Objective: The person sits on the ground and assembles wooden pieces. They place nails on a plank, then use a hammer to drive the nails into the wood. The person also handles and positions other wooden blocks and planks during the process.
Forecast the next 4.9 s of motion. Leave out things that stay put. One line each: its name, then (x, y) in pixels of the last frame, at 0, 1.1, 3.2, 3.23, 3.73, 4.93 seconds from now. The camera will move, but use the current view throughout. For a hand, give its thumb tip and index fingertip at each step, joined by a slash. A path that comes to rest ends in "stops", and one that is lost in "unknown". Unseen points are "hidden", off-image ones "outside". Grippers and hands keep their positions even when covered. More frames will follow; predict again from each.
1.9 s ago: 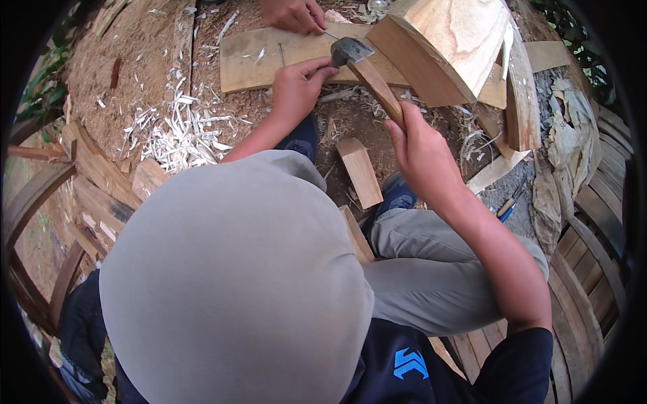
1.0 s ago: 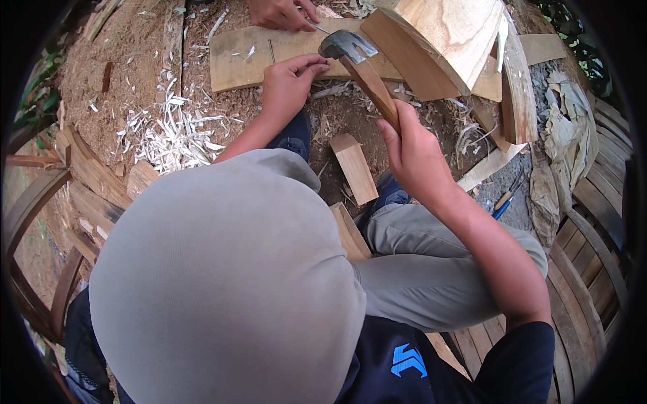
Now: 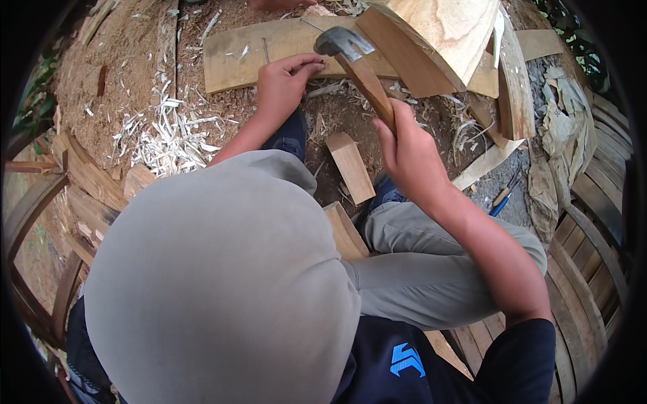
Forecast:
metal nail: (325, 59) (325, 59) (324, 62) (324, 59) (323, 59) (308, 77)
left hand: (315, 65)/(318, 60) (315, 65)/(317, 59) (315, 65)/(318, 59) (316, 65)/(318, 60) (316, 65)/(318, 60) (301, 81)/(305, 87)
right hand: (379, 123)/(388, 107) (379, 121)/(389, 108) (379, 123)/(390, 114) (379, 124)/(391, 115) (379, 123)/(391, 112) (389, 112)/(399, 112)

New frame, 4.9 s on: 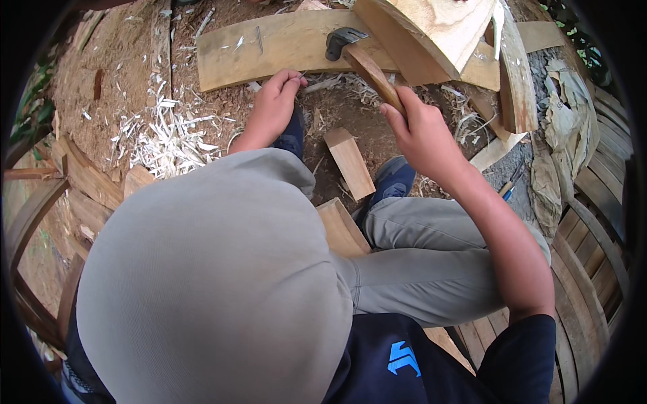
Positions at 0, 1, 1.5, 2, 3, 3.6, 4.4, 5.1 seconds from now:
claw hammer with wooden handle: (374, 75) (359, 68) (342, 71) (340, 79) (337, 76) (337, 78) stops
right hand: (386, 107)/(397, 107) (373, 98)/(386, 98) (358, 99)/(368, 96) (352, 108)/(364, 102) (349, 109)/(362, 105) (350, 111)/(361, 107) stops

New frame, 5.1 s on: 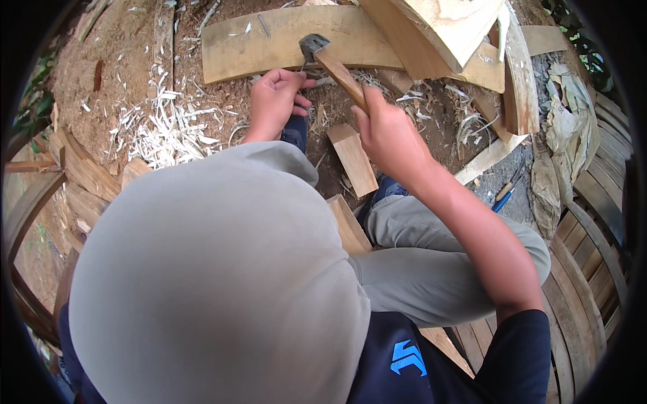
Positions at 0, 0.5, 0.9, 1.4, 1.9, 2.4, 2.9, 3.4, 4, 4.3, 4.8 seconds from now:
claw hammer with wooden handle: (345, 78) (353, 70) (342, 77) (349, 66) (353, 66) (347, 72) (349, 76) (349, 80) (348, 78) (353, 71) (437, 114)
metal nail: (303, 66) (305, 65) (302, 68) (302, 65) (304, 64) (305, 65) (307, 65) (309, 66) (308, 64) (310, 61) (308, 37)
left hand: (302, 74)/(303, 81) (305, 72)/(304, 77) (305, 74)/(306, 79) (304, 72)/(304, 78) (305, 73)/(305, 78) (306, 73)/(304, 78) (307, 75)/(306, 80) (308, 74)/(307, 78) (306, 74)/(306, 80) (306, 74)/(305, 79) (303, 50)/(299, 50)
right hand: (358, 111)/(370, 107) (362, 104)/(374, 100) (356, 111)/(368, 107) (361, 105)/(372, 100) (364, 106)/(374, 99) (360, 106)/(372, 101) (364, 106)/(374, 102) (362, 115)/(372, 109) (363, 110)/(372, 105) (365, 102)/(375, 97) (448, 151)/(456, 152)

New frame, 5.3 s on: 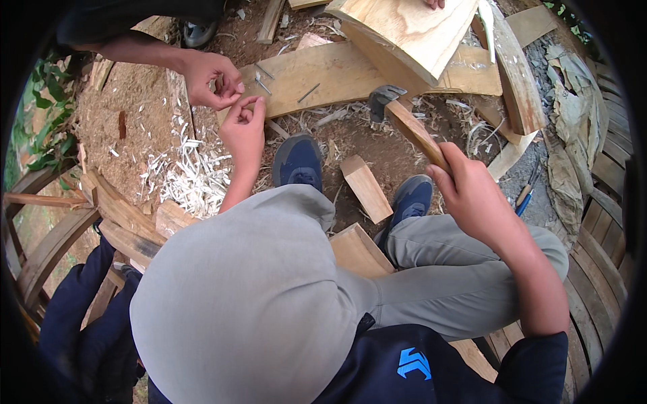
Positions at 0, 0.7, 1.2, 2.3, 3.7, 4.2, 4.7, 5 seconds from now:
claw hammer with wooden handle: (417, 132) (413, 147) (407, 123) (402, 137) (409, 140) (490, 142) (519, 174) (497, 188)
metal nail: (308, 93) (308, 93) (308, 93) (308, 93) (269, 58) hidden hidden hidden
left hand: (264, 100)/(260, 99) (264, 98)/(259, 100) (257, 84)/(253, 82) (297, 28)/(294, 19) (277, 70)/(253, 61) (247, 69)/(223, 82) (345, 84)/(316, 59) (393, 199)/(404, 174)
right hand: (435, 168)/(447, 168) (431, 180)/(442, 177) (427, 158)/(440, 156) (421, 174)/(433, 167) (427, 176)/(438, 167) (507, 183)/(512, 174) (511, 191)/(517, 182) (483, 209)/(495, 200)

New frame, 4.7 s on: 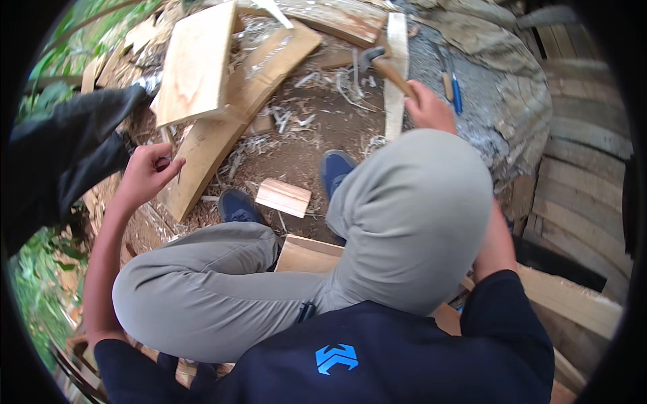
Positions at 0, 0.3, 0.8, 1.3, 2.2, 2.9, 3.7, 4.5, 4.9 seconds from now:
claw hammer with wooden handle: (394, 77) (404, 107) (343, 124) stops
L-shaped wooden board assembly: (198, 63) (198, 63) (198, 63) (198, 63) (198, 63) (213, 63) (425, 57) (411, 55) (400, 94)
low wooden stool: (308, 257) (308, 257) (316, 255) (322, 269) (303, 266) stops
left hand: (180, 162)/(157, 166) (262, 196)/(256, 175) (296, 246)/(303, 234) (288, 268)/(297, 258) (148, 124)/(133, 136) (204, 122)/(173, 107) (192, 124)/(171, 121) stops
right hand: (408, 96)/(412, 83) (410, 133)/(412, 116) (431, 195)/(431, 178) (444, 206)/(441, 190) outside (222, 25)/(235, 34) (469, 42)/(466, 53) (432, 30)/(441, 39) (331, 148)/(319, 141)

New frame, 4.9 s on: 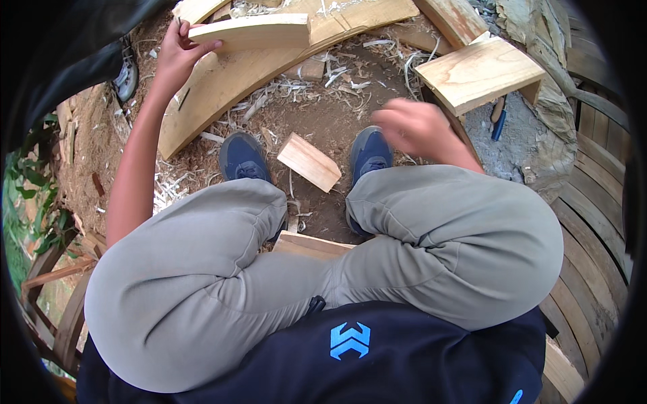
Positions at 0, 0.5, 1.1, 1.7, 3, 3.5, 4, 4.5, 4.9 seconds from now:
small wooden block: (309, 162) (304, 148) (368, 98) (379, 85) (369, 96) (354, 109) stops
L-shaped wooden board assembly: (479, 74) (479, 74) (479, 74) (479, 74) (479, 74) (479, 74) (466, 111) (492, 89) (471, 80)
short wooden board: (250, 33) (245, 36) (242, 35) (245, 35) (244, 36) (236, 40) (246, 36) stops
left hand: (216, 42)/(191, 36) (211, 43)/(185, 37) (204, 45)/(180, 41) (209, 43)/(183, 39) (210, 45)/(183, 40) (196, 51)/(175, 44) (210, 47)/(184, 41) stops
right hand: (389, 128)/(380, 117) (314, 171)/(292, 124) (358, 110)/(386, 71) (372, 84)/(404, 64) (371, 104)/(370, 82) (353, 111)/(360, 85) (454, 92)/(469, 76) (526, 92)/(531, 87) (516, 73)/(489, 66)

